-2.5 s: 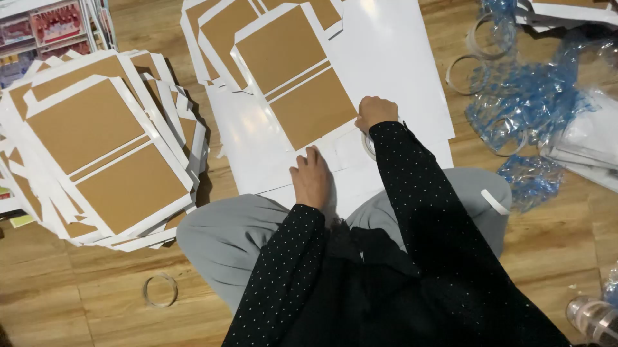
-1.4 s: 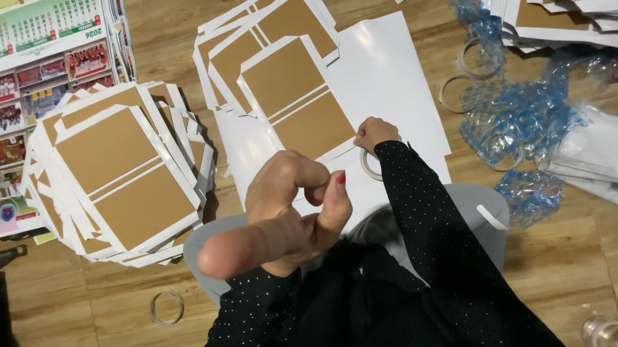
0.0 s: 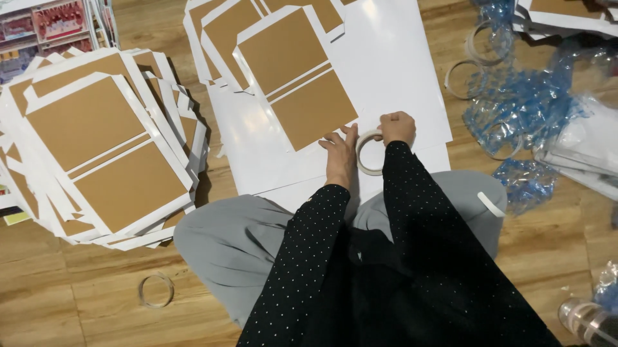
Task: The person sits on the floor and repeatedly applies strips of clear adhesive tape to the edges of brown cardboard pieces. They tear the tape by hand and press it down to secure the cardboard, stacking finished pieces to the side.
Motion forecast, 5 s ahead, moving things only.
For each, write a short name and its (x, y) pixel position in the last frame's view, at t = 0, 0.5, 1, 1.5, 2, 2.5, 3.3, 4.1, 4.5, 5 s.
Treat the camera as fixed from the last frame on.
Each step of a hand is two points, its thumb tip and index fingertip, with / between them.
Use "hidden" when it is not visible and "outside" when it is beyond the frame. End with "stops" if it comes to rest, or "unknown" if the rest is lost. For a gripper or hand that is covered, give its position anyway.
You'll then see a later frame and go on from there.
brown cardboard piece with white flaps: (297, 81) (299, 79) (315, 78) (350, 92) stops
roll of white adhesive tape: (372, 152) (371, 164) (390, 179) (380, 185) (377, 185) (379, 185) (373, 195) (373, 197) (372, 197) (381, 196)
left hand: (346, 149)/(352, 126) (286, 130)/(272, 111) (294, 101)/(272, 80) (336, 116)/(337, 92) (366, 162)/(360, 160) (360, 165)/(357, 164) (350, 175)/(346, 172) stops
right hand: (383, 120)/(383, 120) (360, 116)/(368, 120) (360, 145)/(379, 120) (377, 166)/(368, 152) (371, 171)/(366, 155) (370, 166)/(362, 156) (359, 176)/(353, 171) (359, 181)/(352, 174) (358, 179)/(351, 172) (365, 169)/(356, 165)

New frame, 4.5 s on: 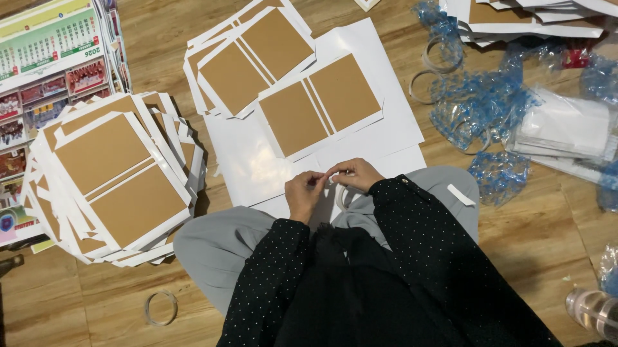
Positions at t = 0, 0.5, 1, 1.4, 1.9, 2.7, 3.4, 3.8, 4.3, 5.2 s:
roll of white adhesive tape: (348, 196) (354, 193) (355, 194) (351, 196) (349, 197) (335, 206) (339, 206) (345, 201) stops
left hand: (326, 178)/(322, 178) (252, 251)/(115, 217) (274, 166)/(278, 136) (335, 183)/(329, 178) (330, 185)/(324, 184) (316, 185)/(314, 187) (316, 184)/(311, 190) (301, 180)/(304, 187) (306, 174)/(305, 185) (265, 151)/(276, 156)
right hand: (331, 180)/(325, 175) (337, 170)/(328, 168) (336, 173)/(328, 172) (333, 176)/(328, 174) (333, 179)/(328, 178) (321, 197)/(315, 184) (322, 191)/(315, 180) (333, 180)/(329, 174) stops

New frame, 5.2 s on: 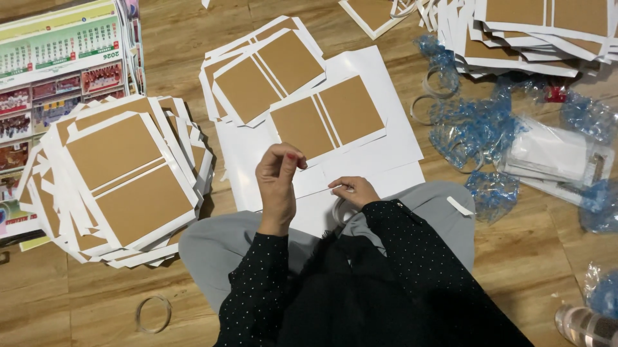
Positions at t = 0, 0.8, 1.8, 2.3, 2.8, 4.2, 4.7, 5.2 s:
roll of white adhesive tape: (346, 211) (358, 191) (379, 180) (379, 182) (379, 182) (331, 187) (330, 187) (331, 192)
left hand: (290, 151)/(298, 158) (270, 167)/(267, 162) (296, 178)/(283, 171) (298, 181)/(286, 174) (299, 181)/(287, 173) (321, 189)/(319, 181) (318, 186)/(317, 182) (310, 182)/(310, 182)
right hand: (334, 192)/(331, 188) (341, 169)/(349, 153) (365, 149)/(383, 135) (368, 150)/(384, 136) (367, 150)/(384, 136) (324, 190)/(322, 180) (318, 185)/(319, 176) (316, 181)/(319, 177)

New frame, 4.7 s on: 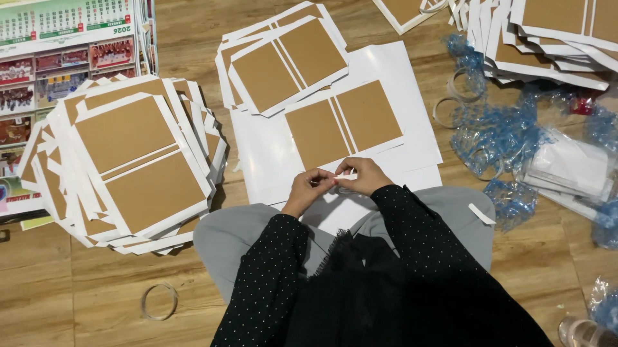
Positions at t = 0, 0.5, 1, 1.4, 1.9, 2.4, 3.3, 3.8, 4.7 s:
roll of white adhesive tape: (350, 185) (349, 190) (350, 199) (348, 199) (359, 201) (360, 204) (355, 210) stops
left hand: (337, 184)/(335, 179) (328, 178)/(328, 178) (327, 183)/(327, 182) (324, 185)/(324, 178) (310, 173)/(307, 163) (318, 162)/(314, 160) (246, 301)/(198, 251) (276, 283)/(267, 195) (308, 168)/(312, 146)
right hand: (337, 182)/(338, 173) (334, 178)/(337, 174) (334, 182)/(336, 179) (334, 180)/(336, 177) (350, 180)/(350, 179) (348, 178)/(352, 180) (338, 187)/(344, 163) (336, 192)/(343, 165) (341, 182)/(343, 181)

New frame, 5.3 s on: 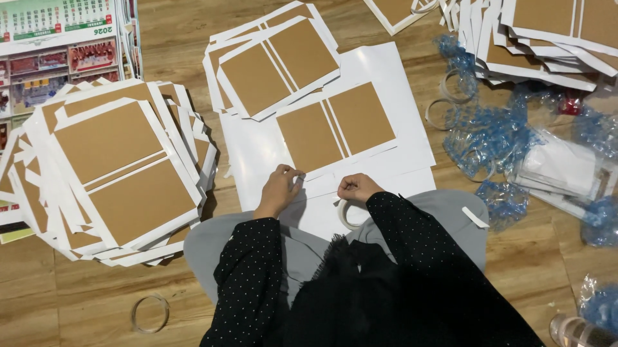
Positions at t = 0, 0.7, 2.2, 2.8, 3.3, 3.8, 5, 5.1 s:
roll of white adhesive tape: (353, 213) (346, 196) (329, 195) (328, 195) (331, 193) (383, 167) hidden hidden
left hand: (297, 187)/(302, 175) (296, 186)/(301, 174) (292, 183)/(297, 175) (306, 178)/(297, 174) (299, 175)/(297, 167) (296, 176)/(295, 163) (305, 180)/(292, 163) (304, 179)/(292, 163)
right hand: (340, 195)/(341, 195) (325, 179)/(325, 176) (313, 174)/(313, 173) (313, 174)/(313, 173) (316, 172)/(318, 170) (360, 155)/(367, 151) (398, 142)/(400, 141) (399, 141)/(401, 141)

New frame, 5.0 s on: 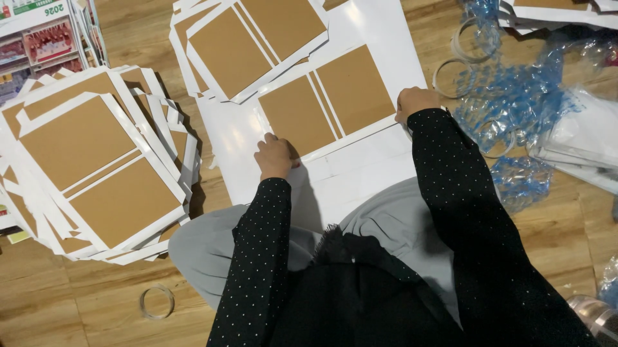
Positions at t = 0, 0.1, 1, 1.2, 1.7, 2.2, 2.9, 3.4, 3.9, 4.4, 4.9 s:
brown cardboard piece with white flaps: (325, 105) (326, 104) (324, 104) (323, 104) (318, 108) (320, 113) (318, 110) (318, 111) (317, 113) (317, 114) (314, 119)
roll of white adhesive tape: hidden hidden (436, 122) (436, 124) (417, 141) (398, 158) (395, 157) (398, 158) (400, 160) (398, 161) (389, 164)
left hand: (296, 165)/(281, 147) (294, 164)/(281, 147) (292, 164)/(282, 148) (321, 146)/(324, 134) (330, 178)/(322, 155) (310, 174)/(297, 163) (368, 156)/(379, 136) (373, 154)/(381, 132) (369, 155)/(379, 135) (370, 157)/(380, 133) (372, 154)/(376, 131)
right hand: (399, 115)/(402, 114) (400, 114)/(402, 114) (400, 111)/(402, 110) (399, 111)/(402, 109) (392, 123)/(396, 119) (390, 133)/(394, 130) (392, 127)/(390, 129) (389, 132)/(393, 130) (393, 132)/(392, 132) (390, 133)/(389, 130) (385, 131)/(388, 130)

